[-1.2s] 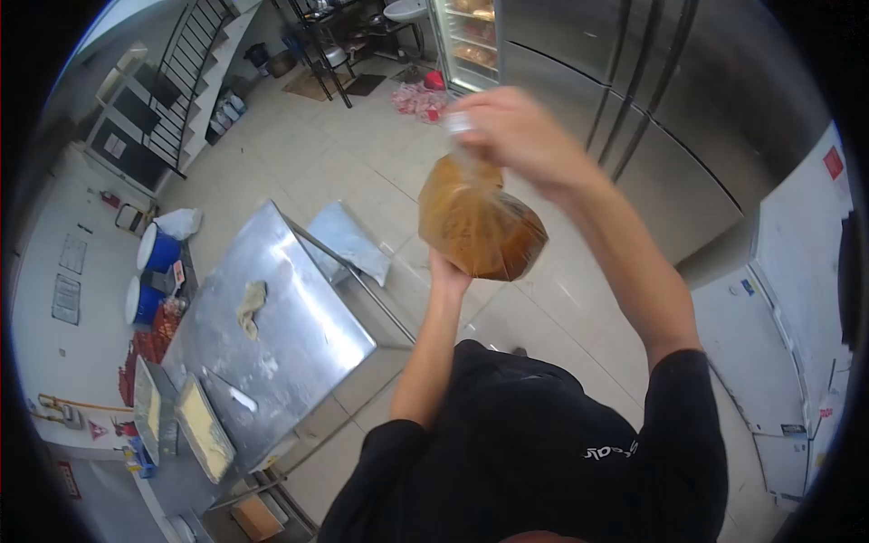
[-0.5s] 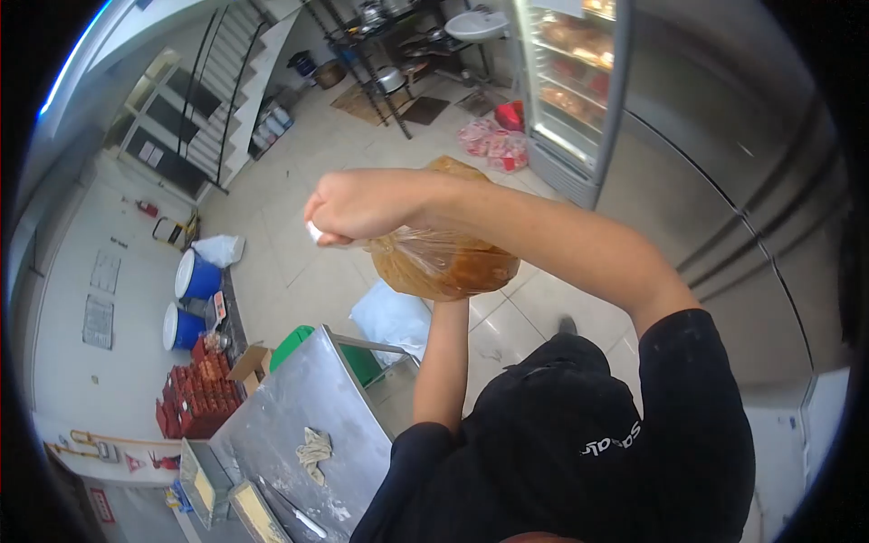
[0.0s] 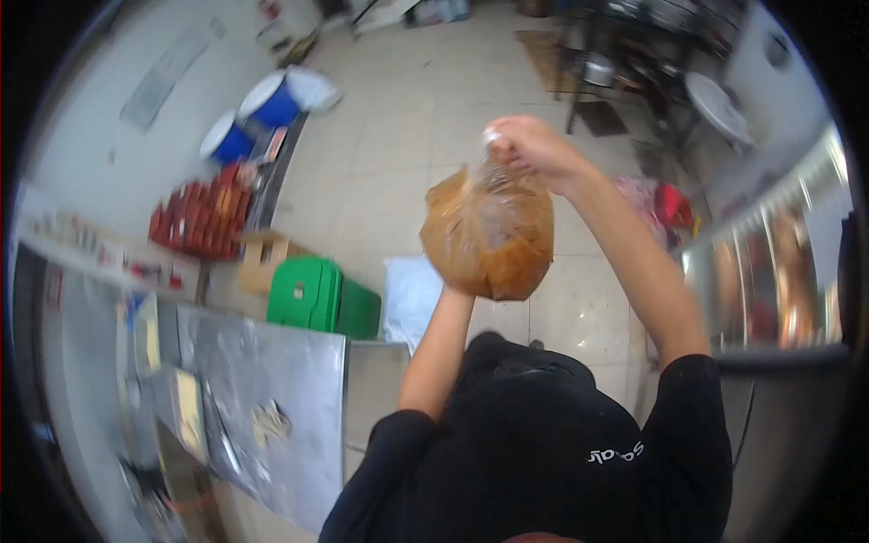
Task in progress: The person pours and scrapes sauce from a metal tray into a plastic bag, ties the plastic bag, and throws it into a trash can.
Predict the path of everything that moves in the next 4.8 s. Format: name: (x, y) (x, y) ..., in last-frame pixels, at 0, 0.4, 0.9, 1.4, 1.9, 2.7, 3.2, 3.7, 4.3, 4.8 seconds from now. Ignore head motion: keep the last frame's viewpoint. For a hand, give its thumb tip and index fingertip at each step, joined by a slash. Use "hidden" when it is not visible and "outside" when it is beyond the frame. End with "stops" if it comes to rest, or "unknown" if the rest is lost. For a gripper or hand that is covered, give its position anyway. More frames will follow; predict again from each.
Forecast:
plastic bag of brown sauce: (489, 236) (436, 171) (341, 132) (308, 138) (282, 223) (320, 303) (320, 303) (320, 303) (320, 303) hidden
crumpled clear plastic scrap: hidden hidden (337, 267) (337, 267) (337, 267) (337, 267) (302, 269) (323, 285) (294, 298) hidden
left hand: (458, 215)/(480, 199) (406, 145)/(428, 141) (309, 120)/(319, 113) (366, 262)/(378, 268) (326, 263)/(343, 267) (328, 249)/(340, 260) (289, 272)/(295, 277) (312, 261)/(317, 263) (274, 297)/(282, 304) (336, 211)/(346, 214)
right hand: (494, 141)/(499, 149) (360, 66)/(357, 69) (292, 22)/(293, 22) (244, 96)/(246, 94) (219, 185)/(222, 182) (230, 228)/(233, 232) (250, 187)/(254, 189) (248, 177)/(251, 180) (254, 164)/(257, 168) (258, 191)/(262, 193)

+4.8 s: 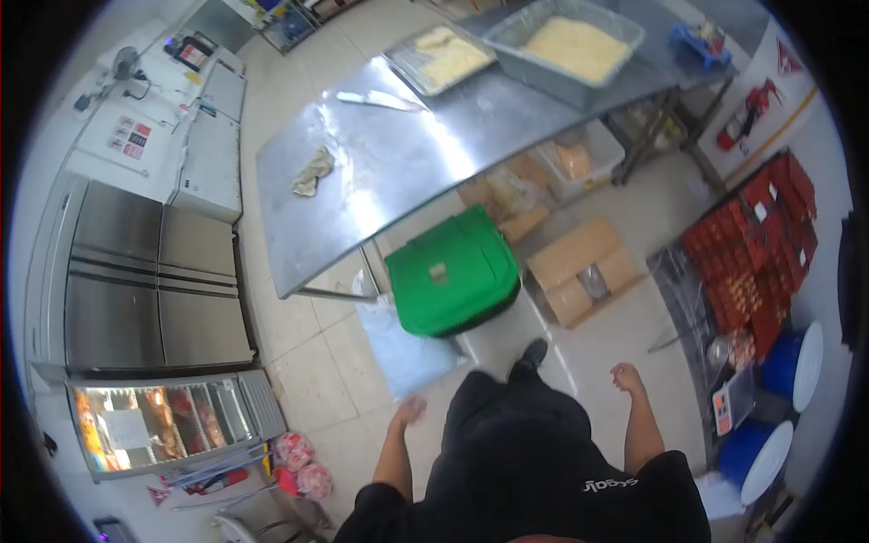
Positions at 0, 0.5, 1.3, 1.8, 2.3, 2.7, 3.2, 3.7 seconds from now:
left hand: (424, 401)/(422, 401) (389, 473)/(390, 471) (332, 470)/(334, 467) (264, 420)/(267, 422) (206, 321)/(208, 324) (209, 224)/(212, 222) (222, 205)/(224, 211) (269, 68)/(272, 68)
right hand: (617, 372)/(611, 372) (510, 340)/(510, 336) (441, 380)/(446, 379) (229, 315)/(232, 311) (224, 268)/(229, 266) (223, 184)/(228, 184) (262, 126)/(266, 126) (319, 148)/(321, 151)

